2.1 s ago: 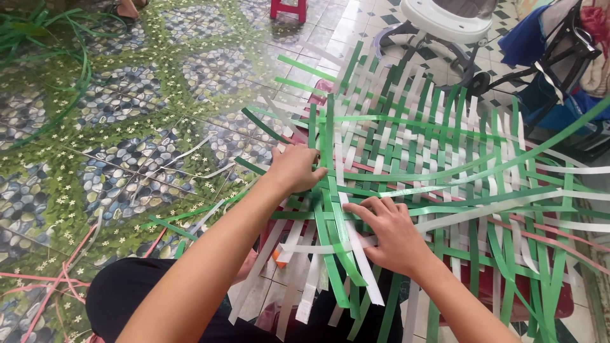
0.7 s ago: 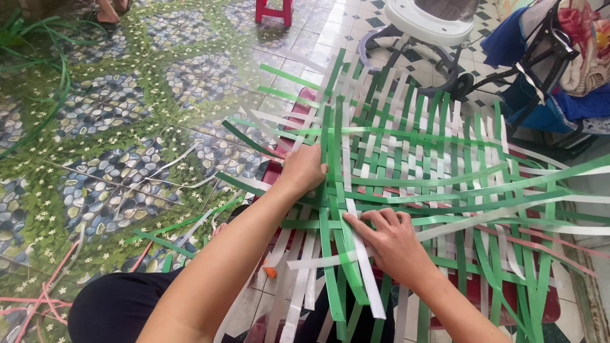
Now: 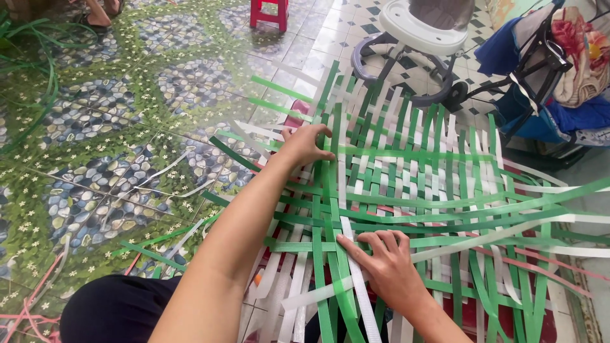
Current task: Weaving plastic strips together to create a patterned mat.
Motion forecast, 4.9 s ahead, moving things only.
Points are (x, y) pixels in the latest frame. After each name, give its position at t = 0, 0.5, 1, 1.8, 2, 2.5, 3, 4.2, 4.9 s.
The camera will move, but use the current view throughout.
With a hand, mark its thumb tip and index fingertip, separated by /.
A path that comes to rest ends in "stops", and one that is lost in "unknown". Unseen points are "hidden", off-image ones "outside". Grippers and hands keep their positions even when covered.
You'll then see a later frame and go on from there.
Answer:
small green and white strip weave: (334, 205) (345, 198) (361, 190) (370, 190) (365, 187) (353, 193) (352, 197) (351, 194) (351, 191)
long white plastic strip: (438, 252) (438, 252) (438, 252) (438, 252) (438, 252) (438, 252) (446, 228) (450, 270) (447, 246)
left hand: (336, 158)/(330, 139) (349, 131)/(346, 120) (367, 116)/(363, 105) (391, 108)/(388, 97) (387, 124)/(386, 112) (360, 164)/(366, 136) (310, 256)/(310, 244) (304, 236)/(303, 233) (313, 227)/(317, 218)
right hand: (360, 253)/(340, 237) (381, 240)/(355, 225) (401, 234)/(370, 216) (402, 234)/(378, 209) (393, 232)/(369, 208) (364, 240)/(356, 208) (362, 259)/(365, 211) (363, 258)/(363, 224) (362, 242)/(366, 213)

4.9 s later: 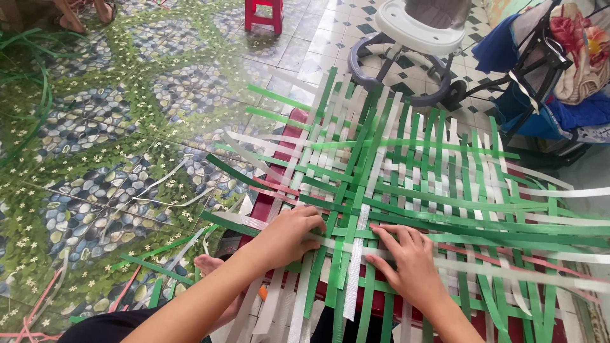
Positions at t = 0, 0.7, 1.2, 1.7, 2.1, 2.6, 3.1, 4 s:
long white plastic strip: (457, 266) (454, 262) (458, 262) (458, 260) (455, 258) (454, 257) (455, 257) (470, 260)
left hand: (317, 245)/(321, 234) (304, 241)/(319, 225) (304, 237)/(323, 221) (291, 231)/(320, 217) (296, 227)/(320, 212) (312, 238)/(316, 226) (302, 209)/(299, 206) (315, 220)/(322, 207)
right hand: (368, 258)/(371, 228) (370, 257)/(371, 228) (372, 257)/(372, 228) (376, 254)/(371, 230) (380, 252)/(371, 234) (379, 253)/(369, 236) (379, 253)/(369, 236) (398, 231)/(399, 224)

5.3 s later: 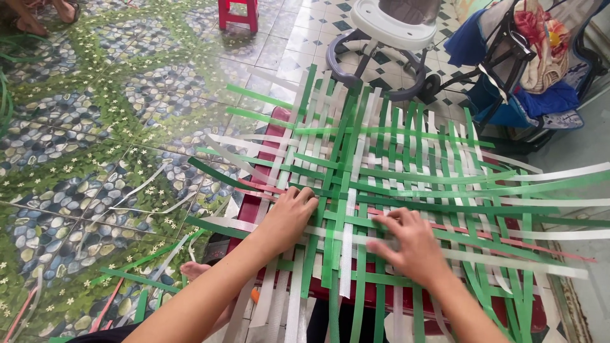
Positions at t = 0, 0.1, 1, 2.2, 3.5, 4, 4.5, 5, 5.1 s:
long white plastic strip: (450, 254) (447, 258) (445, 251) (440, 236) (422, 221) (423, 211) (440, 229) (447, 251) (445, 254)
left hand: (299, 217)/(311, 209) (294, 218)/(312, 207) (321, 235)/(323, 214) (321, 238)/(325, 211) (333, 214)/(327, 208) (334, 256)/(329, 228) (313, 262)/(312, 241) (312, 243)/(322, 226) (311, 240)/(321, 225)
right hand: (368, 244)/(373, 221) (356, 254)/(364, 220) (357, 250)/(355, 221) (353, 258)/(355, 210) (355, 213)/(363, 216) (370, 238)/(367, 226) (388, 251)/(391, 240) (382, 255)/(384, 247) (382, 255)/(382, 245)

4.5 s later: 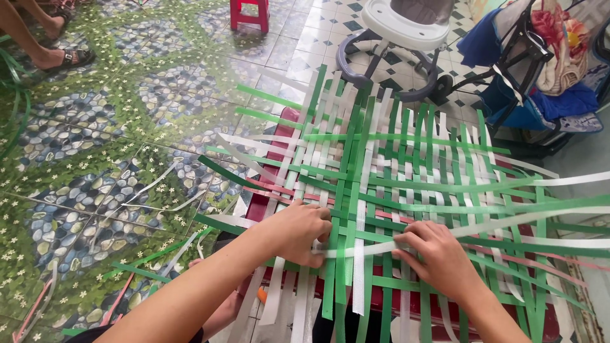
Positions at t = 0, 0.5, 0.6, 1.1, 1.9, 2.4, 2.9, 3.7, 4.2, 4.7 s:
long white plastic strip: (448, 233) (455, 256) (454, 259) (454, 267) (452, 261) (452, 261) (453, 262) (453, 260) (451, 268) (454, 269)
left hand: (318, 263)/(318, 242) (317, 244)/(328, 227) (317, 241)/(327, 227) (315, 244)/(326, 219) (320, 250)/(333, 214) (320, 249)/(332, 216) (320, 248)/(333, 218) (324, 252)/(330, 233) (325, 237)/(325, 232) (331, 241)/(331, 231)
right hand: (394, 254)/(397, 244) (388, 258)/(390, 250) (388, 258)/(389, 248) (365, 257)/(369, 217) (363, 256)/(367, 233) (363, 255)/(371, 222) (364, 255)/(374, 229) (365, 255)/(371, 227) (367, 259)/(367, 232) (367, 259)/(365, 235)

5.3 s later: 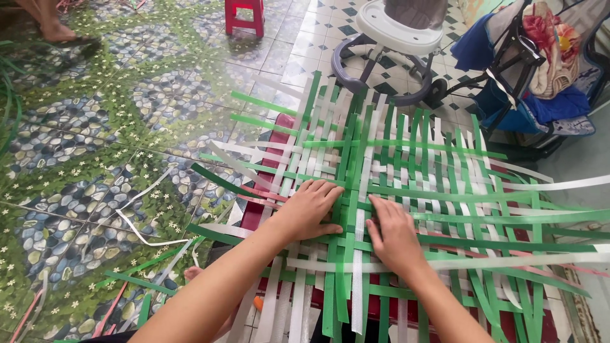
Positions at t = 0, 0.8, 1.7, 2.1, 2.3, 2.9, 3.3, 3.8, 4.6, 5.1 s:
long white plastic strip: (446, 264) (446, 264) (452, 300) (451, 291) (451, 276) (453, 301) (454, 283) (455, 280) (437, 276) (437, 276)
left hand: (340, 232)/(340, 193) (331, 229)/(335, 208) (325, 268)/(325, 262) (327, 277)/(319, 264) (330, 291)/(320, 265) (329, 291)/(330, 262) (330, 277)/(323, 258) (327, 266)/(324, 260) (348, 231)/(350, 180) (343, 234)/(348, 180)
right hand: (367, 221)/(367, 198) (369, 226)/(364, 209) (370, 226)/(362, 210) (370, 227)/(362, 210) (369, 226)/(361, 210) (369, 226)/(361, 211) (369, 225)/(361, 211) (366, 225)/(361, 208) (357, 198)/(366, 178) (340, 214)/(369, 180)

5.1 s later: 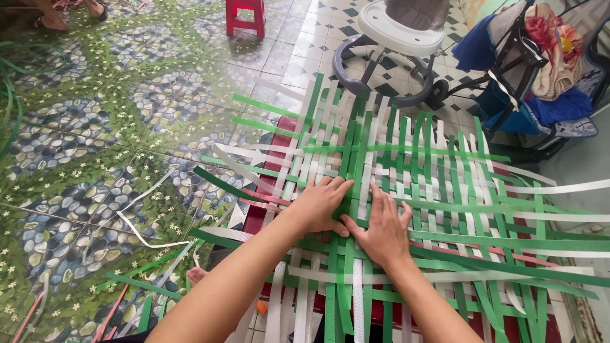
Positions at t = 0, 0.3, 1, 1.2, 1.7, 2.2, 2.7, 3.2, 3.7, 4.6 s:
light green plastic strip: (406, 149) (406, 149) (406, 149) (406, 149) (411, 153) (407, 175) (399, 187) (399, 184) (401, 197) (401, 211)
left hand: (345, 238)/(350, 183) (345, 238)/(347, 190) (347, 239)/(349, 194) (357, 225)/(351, 183) (340, 230)/(353, 151) (336, 230)/(351, 165) (334, 228)/(347, 195) (335, 226)/(343, 195) (334, 229)/(346, 192) (336, 229)/(350, 196)
right hand: (342, 218)/(372, 183) (343, 220)/(369, 190) (351, 212)/(367, 188) (363, 190)/(376, 176) (367, 171)/(375, 143) (357, 230)/(368, 166) (359, 223)/(371, 177) (417, 177)/(418, 178) (404, 192)/(414, 197) (399, 210)/(407, 221)

